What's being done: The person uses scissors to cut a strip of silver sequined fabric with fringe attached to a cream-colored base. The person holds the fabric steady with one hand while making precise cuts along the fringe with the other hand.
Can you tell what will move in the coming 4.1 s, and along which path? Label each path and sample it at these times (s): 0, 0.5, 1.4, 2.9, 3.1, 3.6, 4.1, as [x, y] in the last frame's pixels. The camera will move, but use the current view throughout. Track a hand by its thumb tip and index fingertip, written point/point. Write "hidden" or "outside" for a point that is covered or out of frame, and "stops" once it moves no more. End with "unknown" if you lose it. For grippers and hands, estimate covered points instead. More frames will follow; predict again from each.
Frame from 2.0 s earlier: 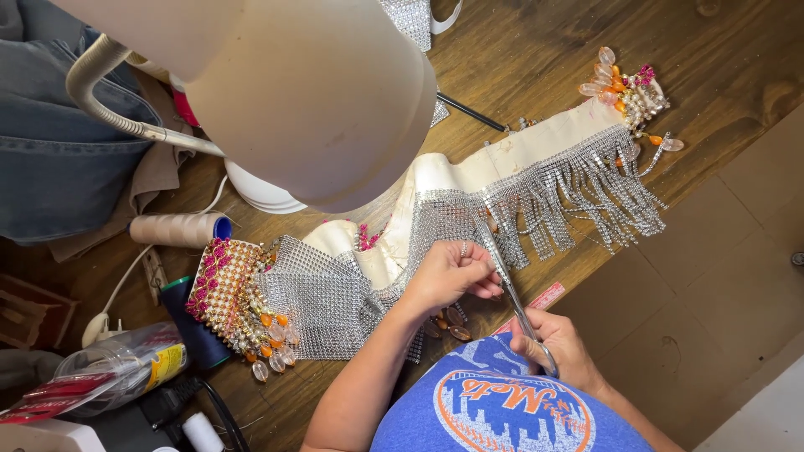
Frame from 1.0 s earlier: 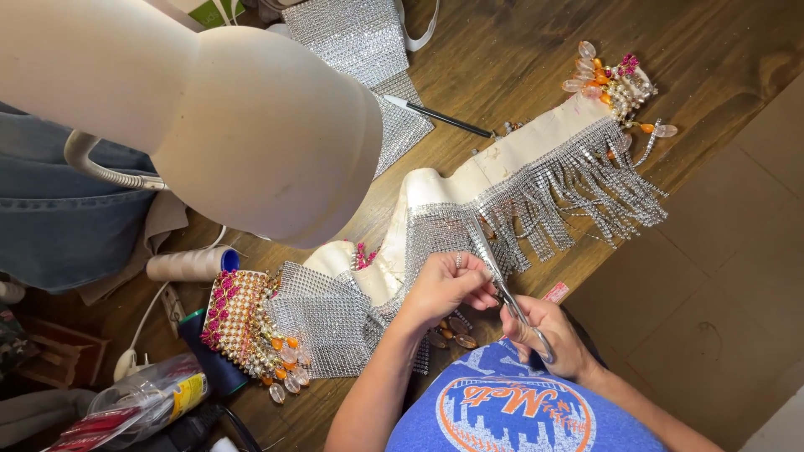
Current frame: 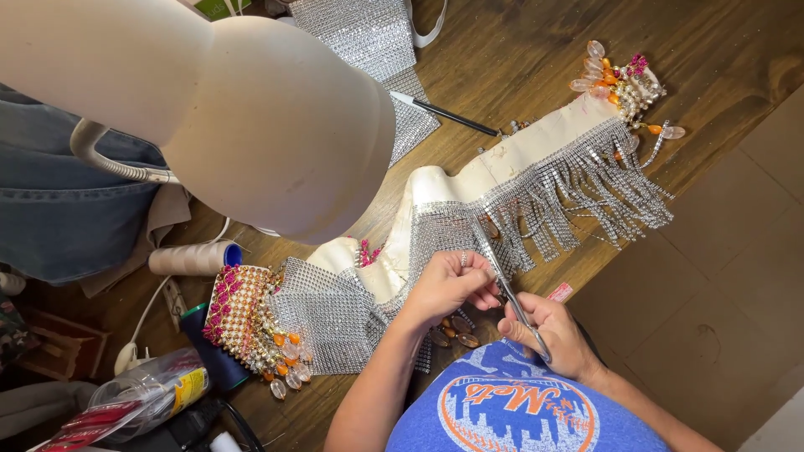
metal scissors: [509, 294] [508, 292] [502, 275] [520, 243] [564, 205] [592, 101] [641, 44]
cream belt with silver sequined fringe and beaded ends: [441, 223] [441, 224] [443, 223] [444, 235] [454, 230] [448, 213] [498, 225]
left hand: [492, 276]/[494, 282] [493, 278]/[494, 283] [490, 282]/[494, 288] [447, 300]/[454, 299] [476, 316]/[432, 267] [442, 274]/[400, 239] [478, 295]/[452, 245]
right hand: [499, 322]/[515, 329] [499, 323]/[514, 331] [500, 299]/[488, 304] [466, 292]/[485, 273] [499, 265]/[523, 245] [577, 135]/[607, 113] [634, 86]/[660, 43]

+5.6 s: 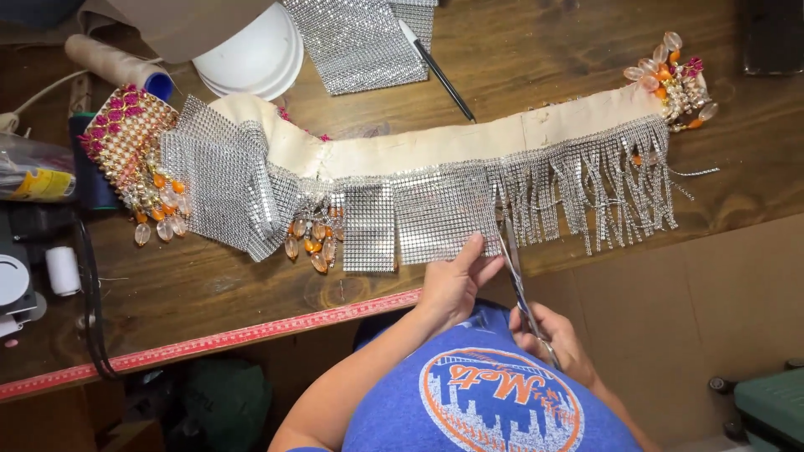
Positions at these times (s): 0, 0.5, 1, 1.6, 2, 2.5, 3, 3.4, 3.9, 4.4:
metal scissors: [520, 291] [502, 282] [497, 276] [501, 261] [501, 260] [501, 258] [501, 257] [503, 294] stops
left hand: [479, 237]/[486, 246] [481, 240]/[484, 249] [480, 242]/[487, 248] [483, 247]/[492, 259] [483, 246]/[496, 260] [483, 246]/[495, 257] [483, 246]/[486, 265] [483, 245]/[495, 248] stops
right hand: [523, 339]/[512, 332] [494, 324]/[491, 323] [484, 326]/[490, 332] [497, 289]/[492, 293] [492, 282]/[493, 292] [490, 280]/[493, 289] [494, 279]/[495, 292] [505, 343]/[496, 333] [497, 337]/[494, 330] [498, 336]/[494, 331]

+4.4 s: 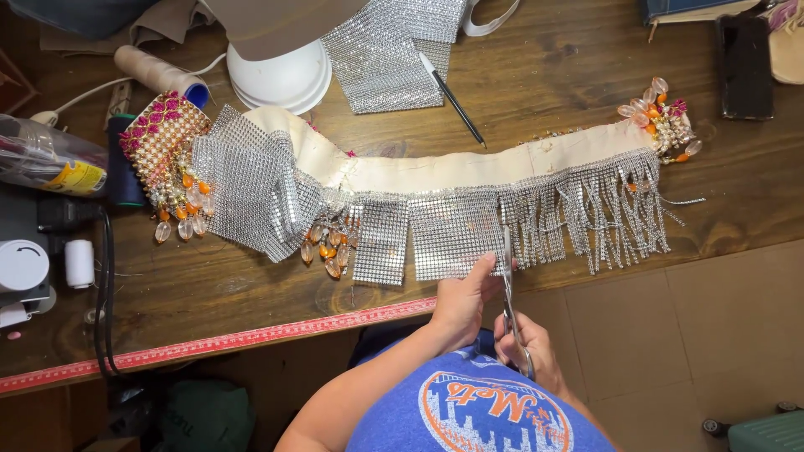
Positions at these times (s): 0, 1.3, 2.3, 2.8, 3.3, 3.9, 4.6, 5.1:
metal scissors: [509, 301] [506, 278] [513, 282] [514, 308] [515, 309] [521, 314] [513, 310] [510, 291]
left hand: [494, 255]/[505, 260] [494, 256]/[507, 264] [492, 259]/[494, 261] [495, 254]/[503, 257] [494, 254]/[498, 253] [495, 260]/[497, 285] [496, 261]/[502, 285] [496, 263]/[500, 291]
right hand: [507, 341]/[500, 340] [494, 301]/[496, 312] [511, 311]/[505, 320] [512, 355]/[509, 348] [502, 347]/[513, 352] [537, 368]/[520, 366] [503, 352]/[511, 358] [512, 326]/[501, 329]

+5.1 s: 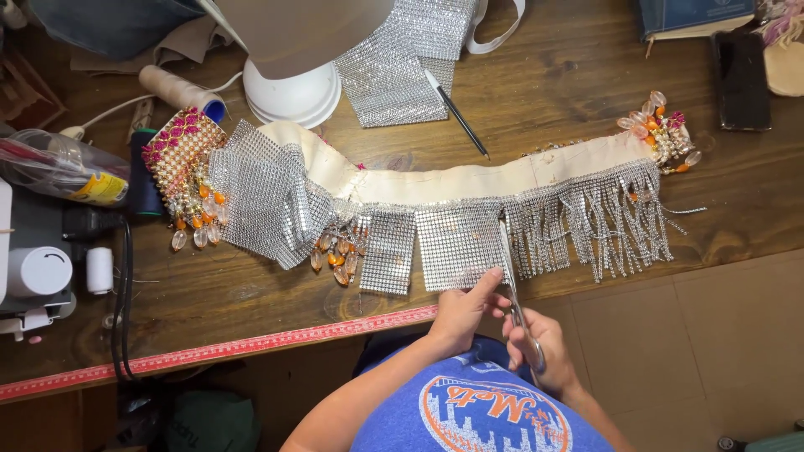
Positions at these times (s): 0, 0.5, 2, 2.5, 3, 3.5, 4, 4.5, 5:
metal scissors: [514, 298] [511, 293] [518, 315] [514, 318] [512, 316] [511, 312] [507, 293] [506, 270] [503, 271]
left hand: [500, 270]/[504, 298] [499, 270]/[501, 303] [489, 267]/[496, 284] [492, 268]/[500, 294] [494, 268]/[501, 296] [493, 270]/[501, 298] [492, 273]/[500, 304] [491, 277]/[489, 312] [490, 283]/[493, 301]
right hand: [517, 332]/[506, 335] [502, 316]/[493, 314] [536, 368]/[513, 361] [513, 355]/[508, 357] [510, 353]/[509, 356] [509, 351]/[508, 354] [499, 318]/[487, 314] [501, 294]/[494, 307] [486, 284]/[488, 301]

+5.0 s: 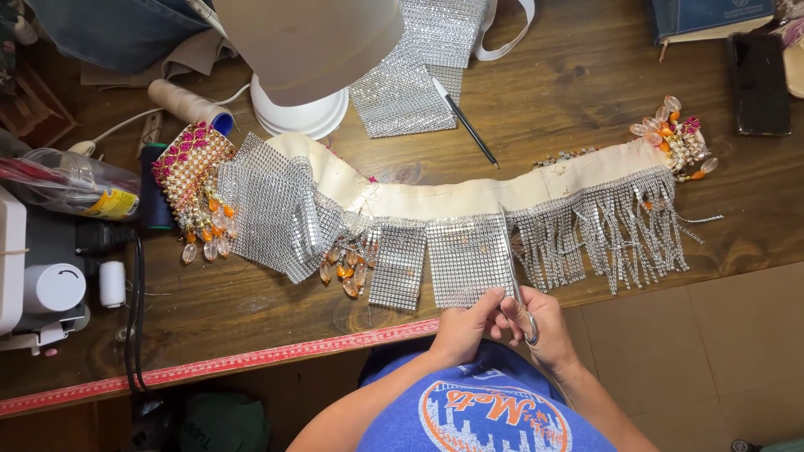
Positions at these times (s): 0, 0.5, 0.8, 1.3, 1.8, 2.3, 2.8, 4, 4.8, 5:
metal scissors: [514, 281] [529, 329] [522, 334] [520, 328] [526, 334] [514, 302] [513, 305] [524, 340] stops
left hand: [501, 294]/[503, 312] [504, 285]/[507, 321] [504, 284]/[506, 316] [504, 284]/[504, 316] [504, 286]/[505, 313] [504, 290]/[505, 320] [489, 284]/[496, 314] [494, 285]/[495, 295] stops
right hand: [496, 295]/[499, 312] [533, 377]/[519, 370] [509, 370]/[516, 366] [503, 366]/[515, 372] [529, 367]/[529, 377] [503, 327]/[497, 328] [497, 329]/[495, 330] [538, 378]/[512, 368] [523, 374]/[507, 367] [517, 369]/[510, 370]

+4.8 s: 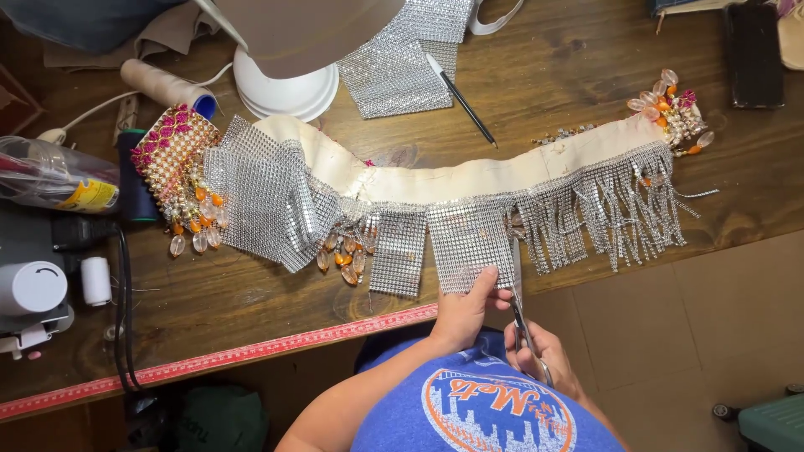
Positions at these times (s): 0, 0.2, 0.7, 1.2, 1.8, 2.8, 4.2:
metal scissors: [521, 321] [519, 321] [520, 315] [515, 283] [514, 281] [512, 261] [518, 327]
right hand: [526, 355]/[509, 349] [520, 350]/[512, 351] [506, 353]/[515, 357] [512, 307]/[492, 302] [500, 304]/[496, 300] [497, 277]/[498, 292] [507, 357]/[509, 363]

